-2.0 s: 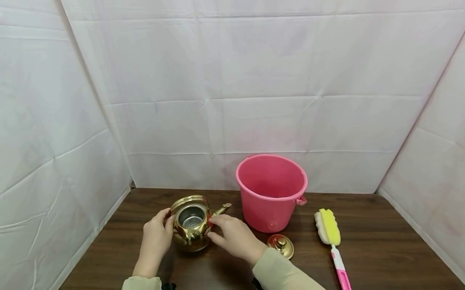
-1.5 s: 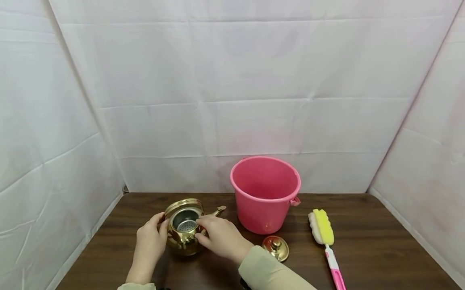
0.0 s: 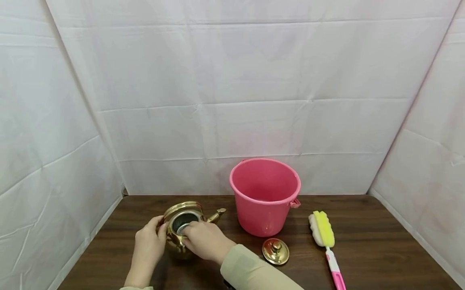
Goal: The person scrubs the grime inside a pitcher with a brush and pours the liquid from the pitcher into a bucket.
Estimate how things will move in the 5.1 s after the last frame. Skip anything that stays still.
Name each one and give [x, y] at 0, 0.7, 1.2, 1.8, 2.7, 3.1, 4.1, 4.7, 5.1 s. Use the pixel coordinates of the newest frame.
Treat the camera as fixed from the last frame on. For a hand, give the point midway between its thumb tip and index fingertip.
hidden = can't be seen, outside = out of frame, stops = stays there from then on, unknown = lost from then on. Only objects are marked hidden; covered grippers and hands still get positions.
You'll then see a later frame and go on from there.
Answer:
right hand: [189, 236] [189, 234] [189, 232] [190, 230] [191, 228] [191, 227] [191, 224] stops

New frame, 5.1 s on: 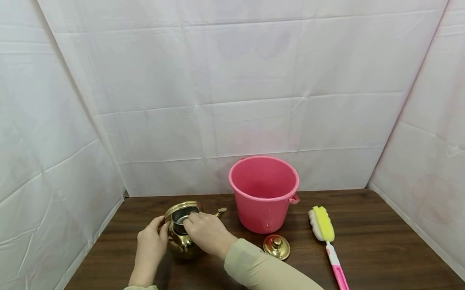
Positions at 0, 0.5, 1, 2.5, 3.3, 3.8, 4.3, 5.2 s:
round metal tea strainer: [185, 220] [186, 220] [187, 220] [188, 221] [190, 222] [193, 223] [197, 223] [209, 223]
right hand: [193, 221] [195, 221] [196, 223] [197, 225] [199, 226] [202, 227] [205, 226] [217, 228]

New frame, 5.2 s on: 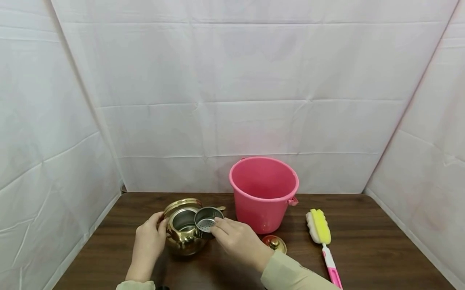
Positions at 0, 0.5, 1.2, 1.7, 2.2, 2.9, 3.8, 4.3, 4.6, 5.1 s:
round metal tea strainer: [209, 221] [211, 221] [215, 222] [218, 222] [221, 223] [225, 224] [229, 226] [233, 228] [234, 230] [237, 231]
right hand: [216, 226] [218, 226] [221, 228] [224, 228] [227, 229] [231, 229] [235, 232] [237, 233] [239, 234] [241, 236]

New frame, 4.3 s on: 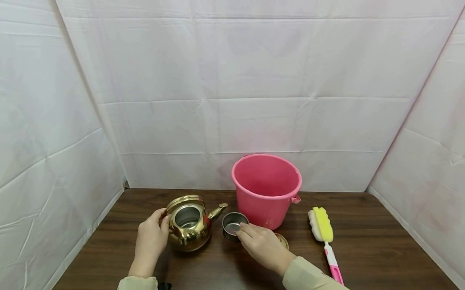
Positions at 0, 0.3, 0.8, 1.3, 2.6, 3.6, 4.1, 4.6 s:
round metal tea strainer: [235, 226] [236, 227] [239, 229] [239, 231] [240, 236] stops
right hand: [239, 231] [241, 232] [243, 233] [244, 234] [247, 242] [245, 242] [247, 239] [251, 237]

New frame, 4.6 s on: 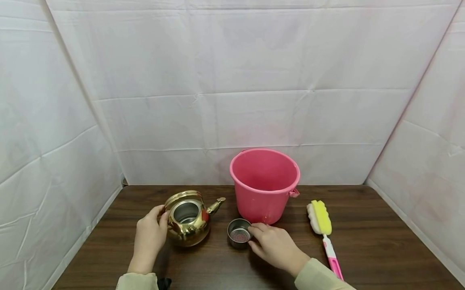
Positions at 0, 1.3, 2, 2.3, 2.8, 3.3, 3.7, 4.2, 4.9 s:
right hand: [250, 232] [271, 228] [282, 230] [286, 232] [294, 233] [301, 235] [308, 235] [322, 246] [327, 253]

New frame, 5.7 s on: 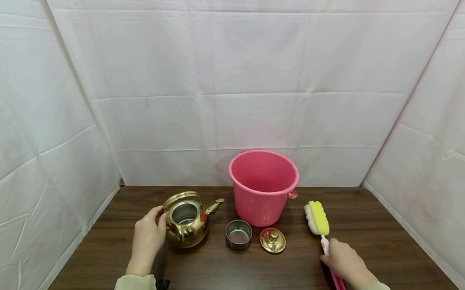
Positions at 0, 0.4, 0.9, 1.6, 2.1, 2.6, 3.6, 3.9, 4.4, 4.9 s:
yellow and white sponge brush with pink handle: [324, 239] [325, 239] [326, 237] [325, 234] [324, 232] [325, 231] [324, 229] [323, 228] [319, 226] [316, 225]
right hand: [324, 251] [326, 250] [325, 246] [324, 240] [323, 237] [323, 236] [320, 231] [320, 230] [316, 230] [313, 229]

